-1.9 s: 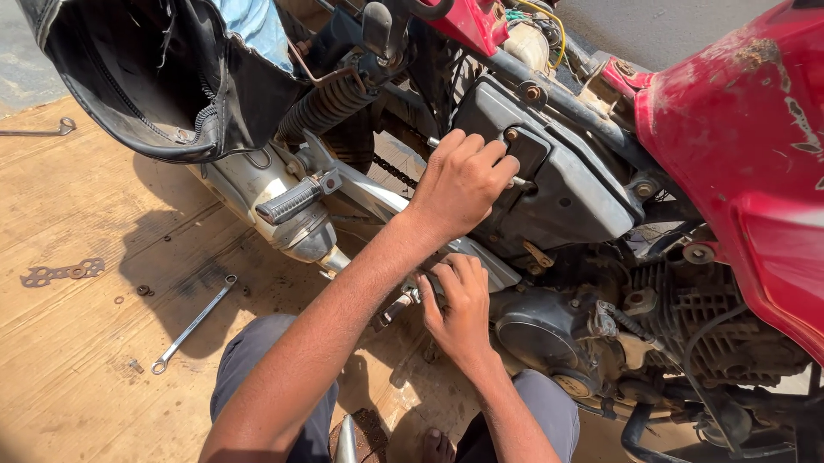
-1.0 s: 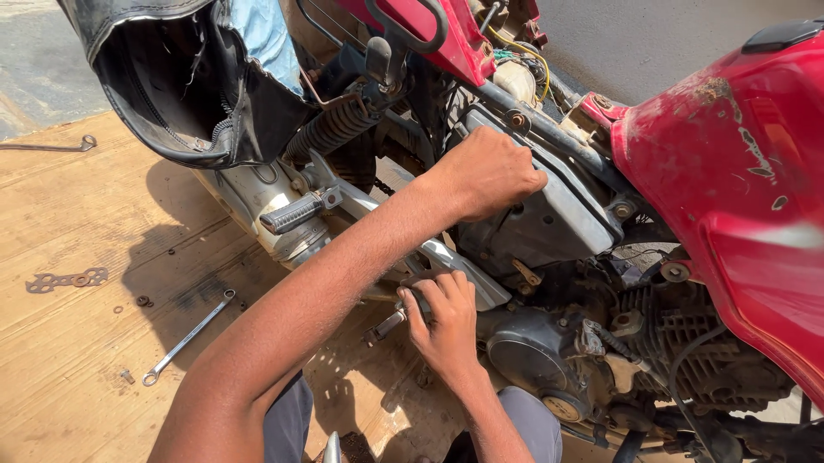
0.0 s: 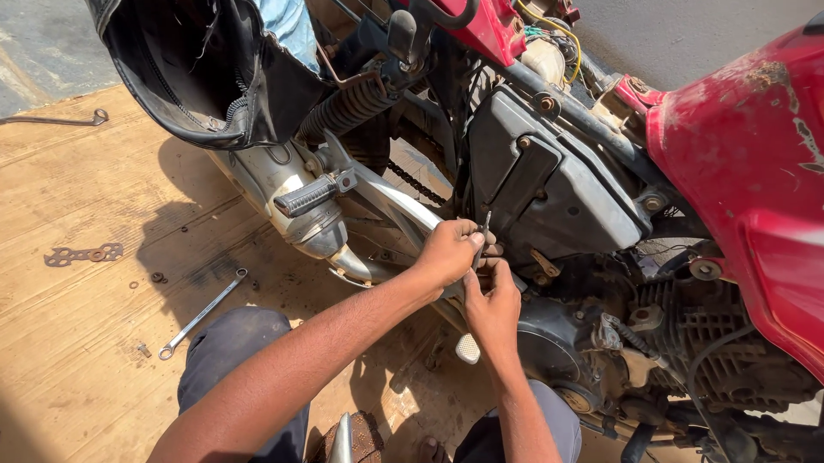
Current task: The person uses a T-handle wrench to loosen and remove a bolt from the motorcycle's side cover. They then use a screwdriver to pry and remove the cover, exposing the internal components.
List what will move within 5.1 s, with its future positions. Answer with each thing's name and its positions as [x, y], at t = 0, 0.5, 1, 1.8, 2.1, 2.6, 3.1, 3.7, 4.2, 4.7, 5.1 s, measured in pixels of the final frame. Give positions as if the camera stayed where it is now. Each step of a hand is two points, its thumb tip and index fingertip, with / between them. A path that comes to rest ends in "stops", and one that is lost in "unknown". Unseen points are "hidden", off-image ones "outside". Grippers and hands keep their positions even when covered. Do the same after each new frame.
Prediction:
small steel open-ended spanner: [483, 242] [510, 244] [506, 244] [509, 245] [514, 246] [503, 247] [504, 246] [519, 244] [506, 251] [510, 249] [510, 246]
left hand: [480, 234]/[491, 242] [482, 226]/[479, 225] [480, 222]/[480, 216] [476, 210]/[468, 212] [477, 205]/[467, 212] [472, 212]/[474, 217] [486, 224]/[471, 217] [485, 213]/[468, 216] [477, 211]/[460, 212] [485, 218]/[466, 214] [485, 224]/[470, 223]
right hand: [467, 269]/[476, 268] [513, 265]/[510, 265] [514, 264]/[514, 262] [518, 261]/[520, 260] [521, 261]/[521, 260] [515, 263]/[517, 264] [516, 260]/[519, 260] [545, 259]/[553, 265] [524, 272]/[535, 286] [528, 271]/[534, 278] [531, 270]/[534, 275]

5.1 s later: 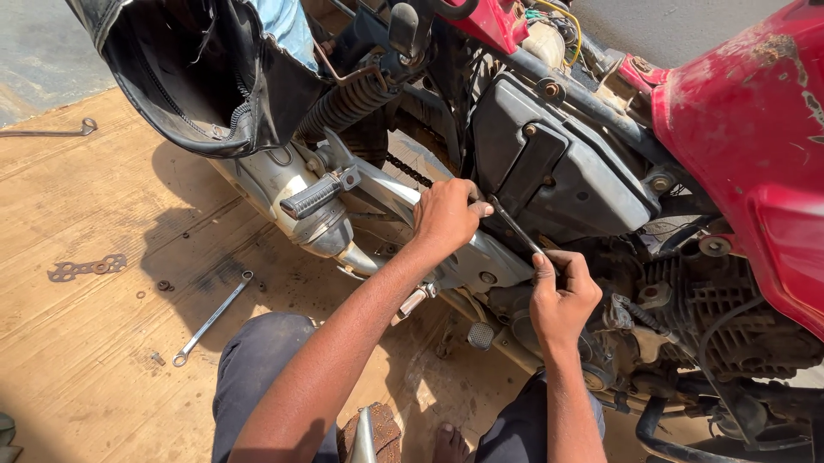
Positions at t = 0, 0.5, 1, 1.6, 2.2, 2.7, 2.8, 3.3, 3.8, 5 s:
small steel open-ended spanner: [519, 230] [517, 234] [529, 232] [539, 233] [542, 234] [531, 228] [530, 229] [534, 231] [536, 236] [531, 239]
left hand: [493, 209]/[477, 209] [492, 210]/[479, 206] [494, 211]/[476, 208] [494, 205]/[472, 207] [491, 204]/[471, 207] [476, 202]/[460, 211] [482, 203]/[464, 210] [489, 209]/[471, 212] [490, 207]/[462, 219] [489, 203]/[477, 215]
right hand: [541, 253]/[544, 257] [541, 257]/[544, 257] [553, 252]/[562, 246] [562, 241]/[578, 242] [572, 254]/[590, 254] [561, 254]/[586, 249] [556, 256]/[582, 252] [553, 261]/[581, 255] [559, 265]/[588, 259] [553, 260]/[574, 262]

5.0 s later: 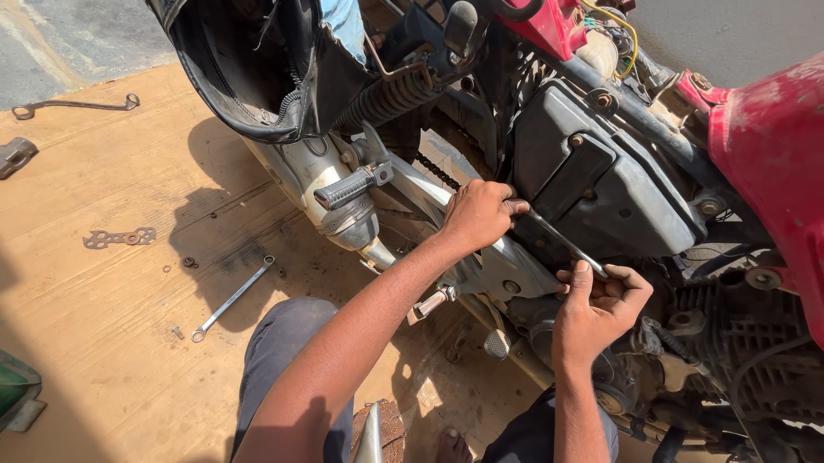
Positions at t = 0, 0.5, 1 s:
left hand: [525, 203]/[511, 214] [519, 222]/[505, 216] [519, 219]/[502, 216]
right hand: [587, 264]/[608, 268] [604, 267]/[618, 265] [604, 265]/[618, 264]

